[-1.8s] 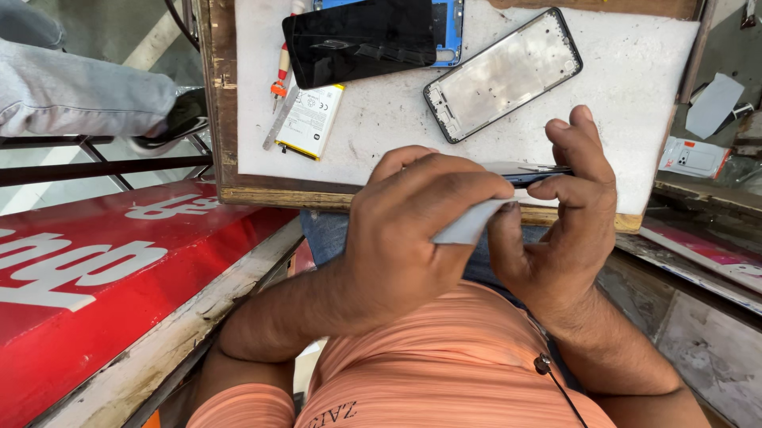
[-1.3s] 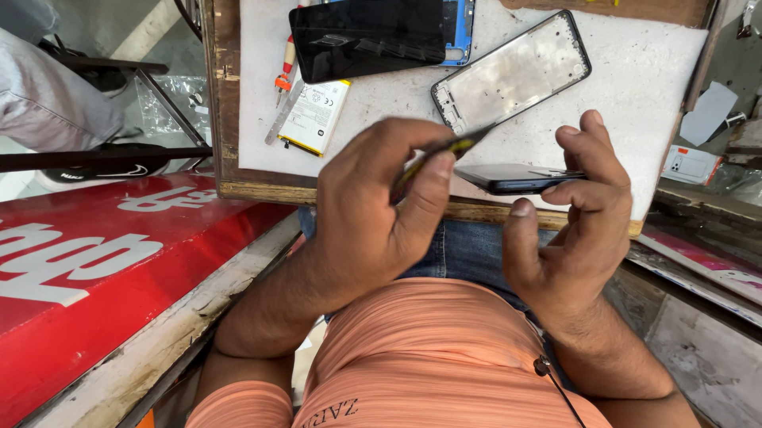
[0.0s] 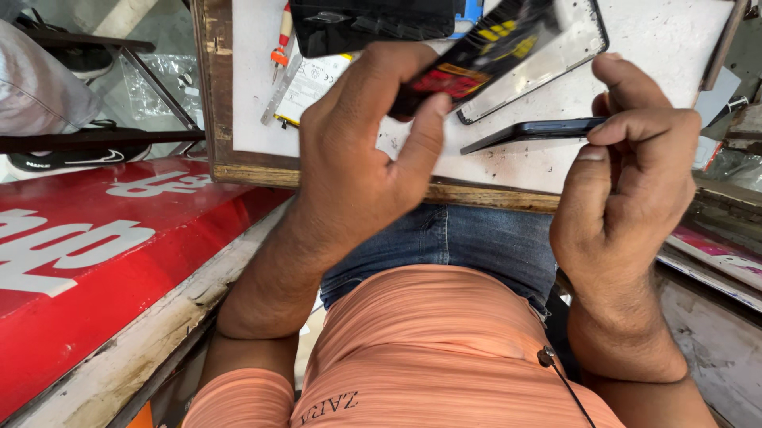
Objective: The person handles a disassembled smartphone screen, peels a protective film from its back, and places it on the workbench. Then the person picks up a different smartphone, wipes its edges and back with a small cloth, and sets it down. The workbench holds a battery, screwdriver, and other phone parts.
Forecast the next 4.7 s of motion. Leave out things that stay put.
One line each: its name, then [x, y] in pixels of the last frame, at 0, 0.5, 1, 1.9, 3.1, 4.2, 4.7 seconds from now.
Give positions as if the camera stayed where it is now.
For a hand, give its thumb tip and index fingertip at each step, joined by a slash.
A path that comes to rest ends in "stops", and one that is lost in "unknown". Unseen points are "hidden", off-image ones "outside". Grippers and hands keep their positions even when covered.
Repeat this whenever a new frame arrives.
black card with red and yellow print: [479, 57] [307, 75] [305, 66] [416, 92] stops
dark blue smartphone: [542, 132] [530, 140] [523, 149] [527, 145] [521, 151] [526, 155] [516, 149]
left hand: [442, 97]/[435, 69] [508, 165]/[542, 137] [358, 115]/[324, 54] [326, 67]/[310, 51] outside [515, 193]/[527, 160] [514, 185]/[509, 151]
right hand: [610, 133]/[607, 129] [574, 149]/[585, 138] [538, 158]/[568, 146] [543, 160]/[573, 144] [531, 173]/[562, 156] [533, 176]/[555, 160] [531, 176]/[548, 157]

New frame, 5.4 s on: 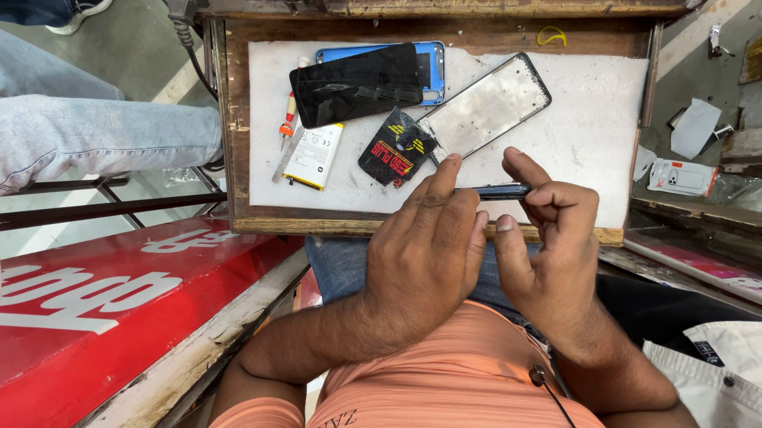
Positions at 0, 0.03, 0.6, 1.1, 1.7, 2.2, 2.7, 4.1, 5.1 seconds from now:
dark blue smartphone: [488, 193] [488, 193] [480, 202] [482, 198] [468, 192] [467, 191] [462, 197] [509, 172] [500, 150]
left hand: [482, 219]/[466, 190] [481, 221]/[466, 191] [476, 214]/[453, 190] [480, 210]/[459, 183] [505, 228]/[492, 155] [509, 230]/[499, 159] [499, 235]/[502, 176] [517, 214]/[526, 128] [485, 153]/[476, 88]
right hand: [509, 215]/[536, 194] [509, 215]/[535, 195] [515, 222]/[525, 209] [515, 203]/[509, 186] [501, 211]/[505, 194] [499, 213]/[502, 195] [491, 224]/[500, 206] [528, 202]/[533, 149] [547, 142]/[497, 119]

